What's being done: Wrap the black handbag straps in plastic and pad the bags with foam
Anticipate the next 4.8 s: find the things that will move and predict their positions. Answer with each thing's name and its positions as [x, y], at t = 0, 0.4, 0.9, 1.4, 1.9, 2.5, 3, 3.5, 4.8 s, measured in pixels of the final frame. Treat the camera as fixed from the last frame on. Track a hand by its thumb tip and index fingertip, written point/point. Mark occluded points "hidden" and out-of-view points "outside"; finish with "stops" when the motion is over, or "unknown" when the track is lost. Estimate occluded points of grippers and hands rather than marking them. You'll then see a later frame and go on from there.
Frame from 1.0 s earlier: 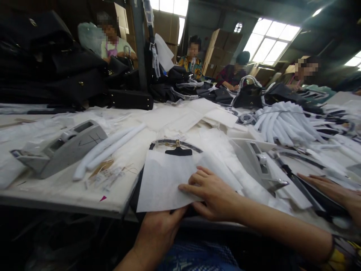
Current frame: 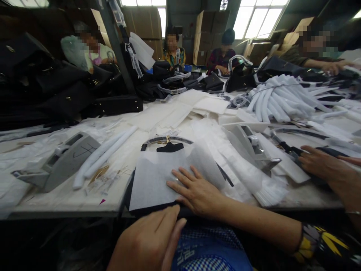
left hand: [177, 219]/[181, 204] [175, 190]/[174, 173] [176, 192]/[173, 175] [176, 191]/[173, 175] [173, 199]/[176, 179] [169, 198]/[171, 182] [172, 209]/[177, 190] [149, 201]/[164, 195] [166, 159]/[170, 159]
right hand: [178, 200]/[169, 184] [186, 184]/[176, 176] [190, 186]/[178, 183] [191, 190]/[180, 188] [187, 193]/[177, 175] [188, 185]/[176, 169] [194, 199]/[178, 178] [194, 183]/[180, 169] [185, 158]/[173, 152]

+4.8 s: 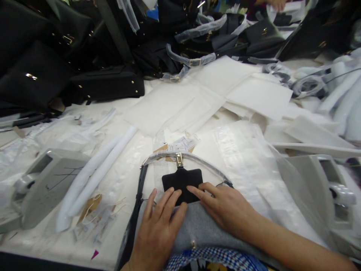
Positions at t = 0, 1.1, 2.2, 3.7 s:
black handbag: [183, 211] [185, 227] [184, 230] [186, 221]
left hand: [179, 216]/[184, 207] outside/[200, 236] outside outside
right hand: [206, 201]/[189, 188] [185, 194]/[181, 176] [194, 253]/[192, 246] outside

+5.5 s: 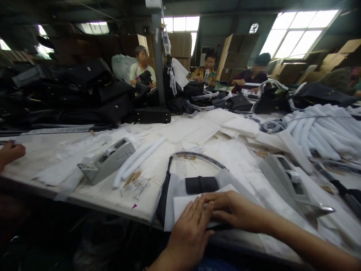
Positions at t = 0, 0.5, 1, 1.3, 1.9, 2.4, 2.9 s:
rectangular white foam pad: [195, 209] [195, 206] [205, 200] [210, 200] [218, 207] stops
white foam tube: [142, 158] [138, 161] [165, 154] [233, 253] [159, 225] stops
left hand: [211, 228]/[213, 203] [217, 234]/[210, 204] [200, 217]/[210, 202] [202, 214]/[210, 198] [202, 219]/[213, 202] [211, 220]/[216, 205] [207, 216]/[229, 207]
right hand: [213, 216]/[202, 213] [155, 152]/[148, 152] [194, 146]/[188, 140] [265, 247]/[252, 236] [230, 236]/[220, 225] [238, 216]/[227, 206] [261, 234]/[255, 222]

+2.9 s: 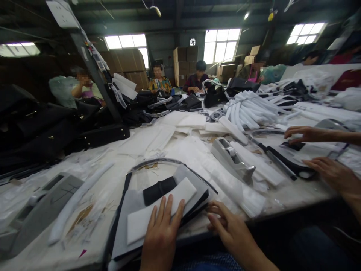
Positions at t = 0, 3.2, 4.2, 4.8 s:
left hand: [167, 221]/[183, 202] [168, 226]/[182, 211] [165, 220]/[181, 208] [165, 220]/[181, 207]
right hand: [210, 214]/[207, 205] [174, 165]/[176, 161] [182, 181]/[178, 173] [187, 181]/[179, 179]

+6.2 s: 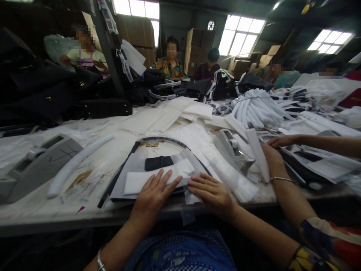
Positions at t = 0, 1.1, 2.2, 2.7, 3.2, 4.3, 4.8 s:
strip of clear tape: [191, 192] [187, 182] hidden hidden hidden hidden hidden
strip of clear tape: [188, 216] [188, 216] [188, 216] [186, 214] [192, 223] [189, 176] [189, 181]
left hand: [164, 189]/[180, 177] [185, 194]/[181, 177] [178, 188]/[185, 177] [180, 189]/[186, 177] [180, 188]/[187, 177] [177, 191]/[187, 182] [173, 193]/[186, 181]
right hand: [199, 193]/[189, 190] [190, 187]/[184, 179] [175, 163]/[179, 164] [197, 221]/[187, 212] [204, 234]/[193, 229] [186, 172]/[188, 169] [245, 153]/[241, 154]

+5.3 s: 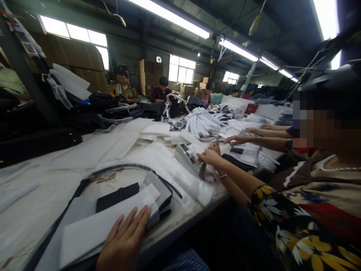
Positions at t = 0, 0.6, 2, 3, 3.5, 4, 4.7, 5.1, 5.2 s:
rectangular white foam pad: [110, 225] [110, 224] [112, 222] [114, 221] [115, 219] [116, 218] [118, 213] stops
strip of clear tape: hidden [192, 155] [143, 191] [144, 200] [147, 195] [147, 197] stops
left hand: [134, 231]/[151, 209] [134, 231]/[150, 209] [139, 226]/[149, 209] [139, 228]/[150, 212] [139, 228]/[151, 211] [140, 227]/[152, 211] [76, 261]/[102, 232] [82, 260]/[102, 234] [83, 259]/[101, 234]

